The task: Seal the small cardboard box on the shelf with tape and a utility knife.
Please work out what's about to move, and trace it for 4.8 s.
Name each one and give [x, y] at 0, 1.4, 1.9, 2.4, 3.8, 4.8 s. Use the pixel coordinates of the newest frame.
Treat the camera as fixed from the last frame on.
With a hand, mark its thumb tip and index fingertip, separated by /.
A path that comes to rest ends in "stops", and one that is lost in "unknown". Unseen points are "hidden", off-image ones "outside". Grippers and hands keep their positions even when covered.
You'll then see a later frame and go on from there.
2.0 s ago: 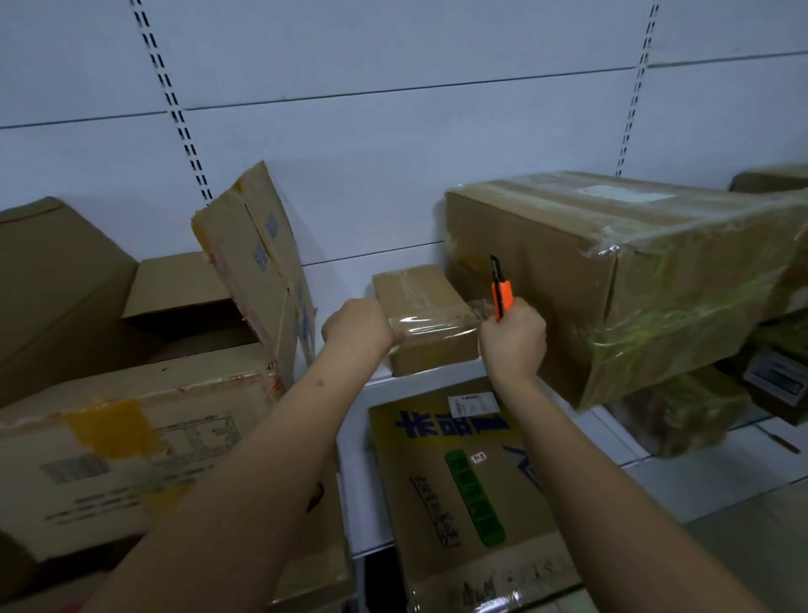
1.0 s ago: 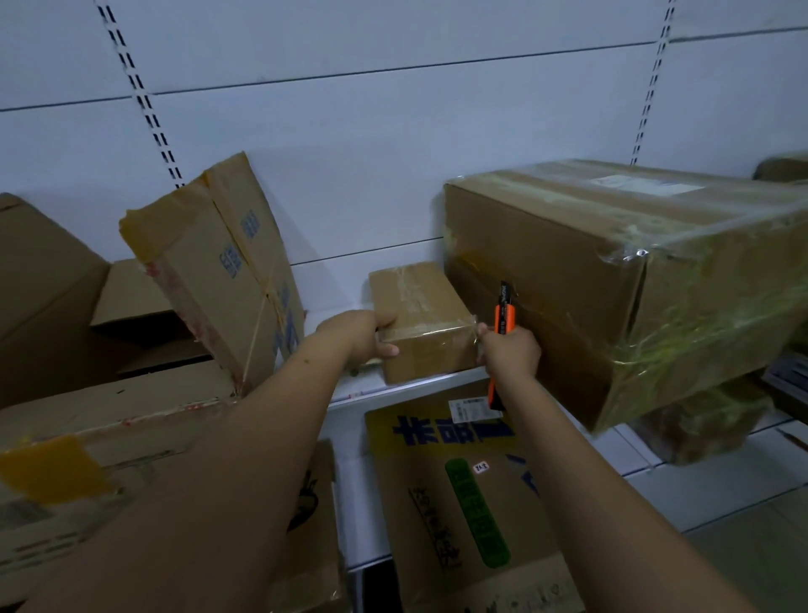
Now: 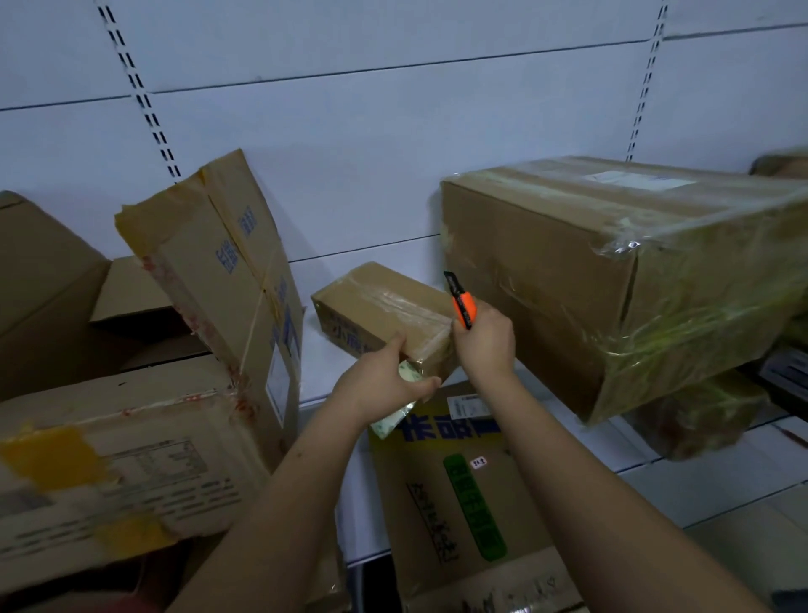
small cardboard box: [385, 316] [376, 316] [370, 310] [370, 310] [373, 307] [378, 306]
roll of clear tape: [396, 404] [398, 385] [409, 400] [406, 401] [391, 411] [449, 347]
orange utility knife: [463, 305] [454, 286] [459, 296] [436, 350] [451, 307] [489, 302]
left hand: [443, 377]/[403, 324] [408, 361]/[390, 342] [411, 353]/[401, 352] [411, 357]/[413, 365] [392, 372]/[399, 380] [363, 312]/[350, 313]
right hand: [455, 317]/[463, 320] [463, 302]/[466, 305] [435, 302]/[470, 310] [445, 354]/[445, 344] [446, 320]/[453, 327] [459, 306]/[461, 312]

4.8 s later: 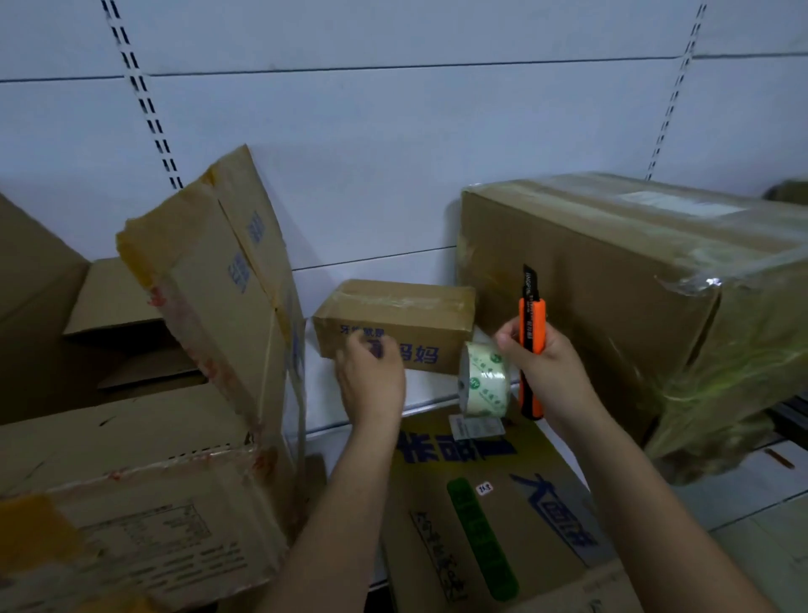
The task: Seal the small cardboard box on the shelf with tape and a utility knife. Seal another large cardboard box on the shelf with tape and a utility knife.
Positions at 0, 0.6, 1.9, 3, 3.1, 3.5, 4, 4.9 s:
small cardboard box: [398, 325] [401, 321] [450, 330] [426, 307] [418, 305] [473, 288] [451, 322] [451, 322]
roll of clear tape: [484, 379] [484, 378] [538, 428] [487, 375] [485, 368] [507, 387] [500, 384] outside
orange utility knife: [532, 331] [519, 325] [577, 355] [514, 298] [510, 294] [525, 306] [539, 282] [137, 453]
left hand: [382, 332]/[366, 331] [352, 301]/[313, 316] [443, 367]/[435, 330] [399, 275]/[387, 253] [418, 277]/[408, 270] [461, 283]/[457, 268] [417, 378]/[443, 370] outside
right hand: [496, 334]/[498, 340] [487, 332]/[489, 333] [539, 360]/[538, 365] [481, 313]/[484, 309] [476, 309]/[479, 304] [495, 308]/[492, 288] [502, 293]/[497, 254] [95, 530]/[88, 507]

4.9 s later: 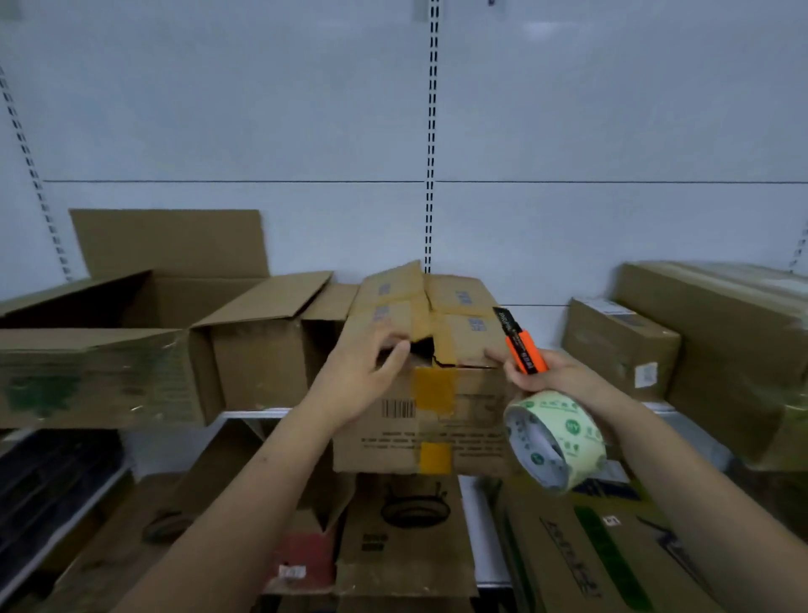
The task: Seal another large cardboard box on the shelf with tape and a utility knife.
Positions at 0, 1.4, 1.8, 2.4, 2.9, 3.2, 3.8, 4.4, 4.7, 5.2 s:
roll of clear tape: [554, 440] [579, 438] [555, 467] [486, 400] [579, 366] [573, 373] [504, 332] [535, 262] [525, 267] [524, 278]
orange utility knife: [523, 348] [551, 355] [591, 399] [544, 342] [592, 314] [574, 322] [538, 277] [587, 248] [632, 251] [617, 273]
large cardboard box with yellow tape: [427, 373] [431, 365] [452, 367] [475, 369] [469, 375] [491, 371] [470, 353] [463, 361] stops
left hand: [410, 345]/[412, 338] [371, 381]/[306, 379] [405, 376]/[339, 357] [402, 318]/[375, 303] [438, 358]/[413, 326] [423, 332]/[413, 306] [448, 288]/[441, 290] [519, 265]/[527, 243] [507, 252]/[541, 226] [513, 273]/[511, 272]
right hand: [500, 377]/[490, 370] [537, 376]/[531, 372] [555, 403]/[560, 405] [518, 335]/[512, 341] [568, 323]/[567, 317] [555, 338]/[548, 320] [526, 281]/[523, 285] [564, 259]/[570, 262] [613, 267]/[621, 269] [602, 295]/[612, 294]

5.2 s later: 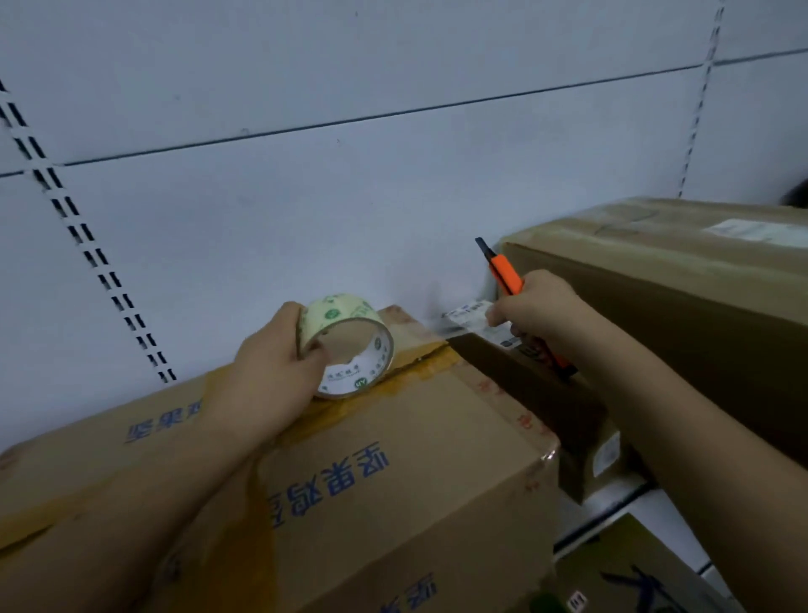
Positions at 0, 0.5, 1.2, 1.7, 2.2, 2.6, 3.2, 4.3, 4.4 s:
roll of clear tape: [346, 345] [351, 361] [347, 361] [348, 350] [332, 333] [107, 438] [77, 460] [135, 456] [136, 460]
orange utility knife: [508, 277] [488, 294] [468, 333] [449, 318] [444, 321] [447, 323] [438, 311] [401, 341] [380, 349]
left hand: [321, 342]/[315, 340] [315, 352]/[304, 352] [310, 349]/[302, 351] [317, 352]/[302, 367] [277, 330]/[267, 309] [54, 443]/[70, 403] [38, 440]/[74, 423] [90, 491]/[102, 479] [92, 486]/[95, 467]
right hand: [493, 321]/[509, 317] [484, 335]/[496, 330] [469, 352]/[479, 346] [422, 339]/[457, 346] [421, 336]/[455, 345] [426, 333]/[459, 345] [444, 323]/[452, 316] [414, 351]/[415, 337] [400, 357]/[398, 354]

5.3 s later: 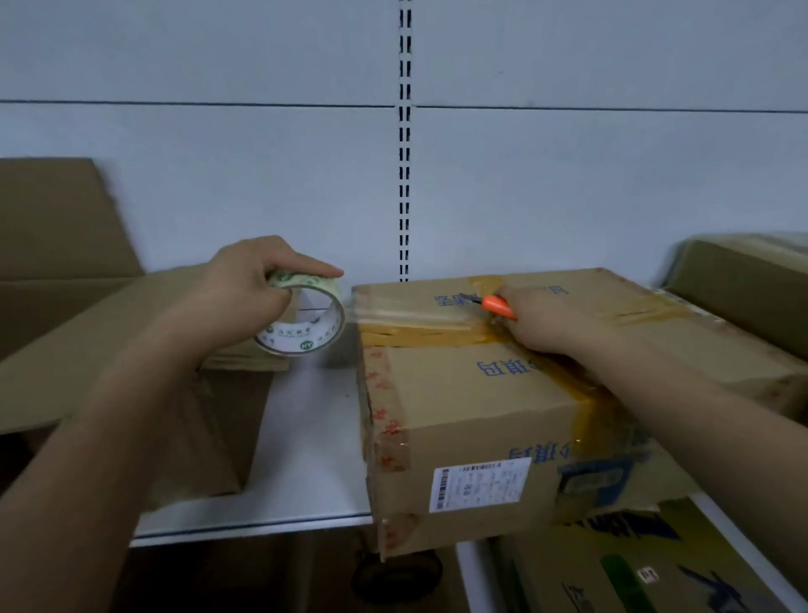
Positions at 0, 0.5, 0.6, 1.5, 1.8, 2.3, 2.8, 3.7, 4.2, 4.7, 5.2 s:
roll of clear tape: [302, 313] [331, 360] [330, 364] [298, 365] [286, 366] [255, 426] outside outside outside outside outside
orange utility knife: [496, 306] [493, 306] [490, 304] [499, 291] [707, 353] [733, 382] [711, 442] outside [729, 592] outside outside
large cardboard box with yellow tape: [555, 398] [555, 398] [555, 398] [555, 398] [531, 414] [538, 451] [548, 563] outside [619, 573] stops
left hand: [268, 291]/[338, 268] [301, 339]/[344, 328] [292, 346]/[336, 328] [330, 357]/[334, 342] [351, 346]/[353, 280] [334, 389]/[343, 361] outside/[351, 511] outside outside outside outside
right hand: [500, 315]/[495, 310] [504, 313]/[493, 300] [506, 313]/[493, 303] [501, 297]/[495, 275] [649, 355]/[784, 345] [682, 365]/[724, 377] [662, 442]/[679, 438] outside [674, 588]/[711, 554] outside outside

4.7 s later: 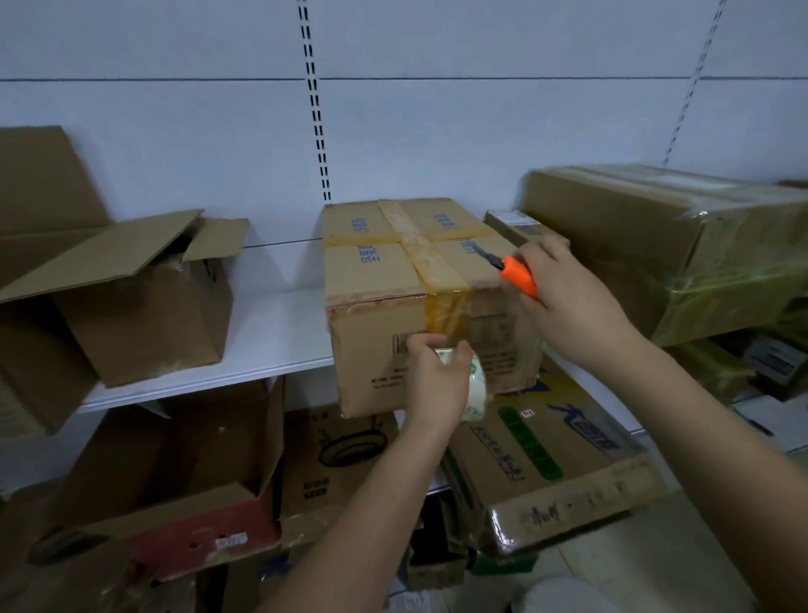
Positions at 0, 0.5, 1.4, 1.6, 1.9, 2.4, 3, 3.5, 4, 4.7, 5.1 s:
roll of clear tape: [467, 383] [471, 381] [464, 400] [442, 409] [424, 388] [424, 349] [304, 307] [331, 309] [331, 315] [348, 322] [341, 315]
orange utility knife: [518, 274] [519, 317] [493, 287] [465, 292] [486, 286] [494, 280] [653, 259] [622, 270] [609, 283] [573, 274] [443, 314]
large cardboard box with yellow tape: [423, 297] [423, 297] [423, 297] [423, 297] [423, 297] [423, 297] [423, 297] [423, 297] [423, 297] [445, 298] [441, 299]
left hand: [470, 335]/[450, 336] [471, 337]/[465, 341] [453, 355]/[452, 365] [431, 365]/[434, 371] [429, 345]/[428, 358] [435, 297]/[435, 307] [353, 303]/[357, 234] [365, 306]/[357, 267] [370, 308]/[364, 276] [384, 310]/[379, 277] [365, 317]/[369, 277]
right hand: [495, 284]/[504, 264] [536, 314]/[544, 320] [463, 303]/[501, 298] [440, 306]/[485, 290] [458, 300]/[489, 293] [441, 268]/[444, 289] [596, 252]/[611, 255] [571, 271]/[584, 279] [565, 274]/[589, 300] [563, 265]/[562, 280] [426, 297]/[431, 319]

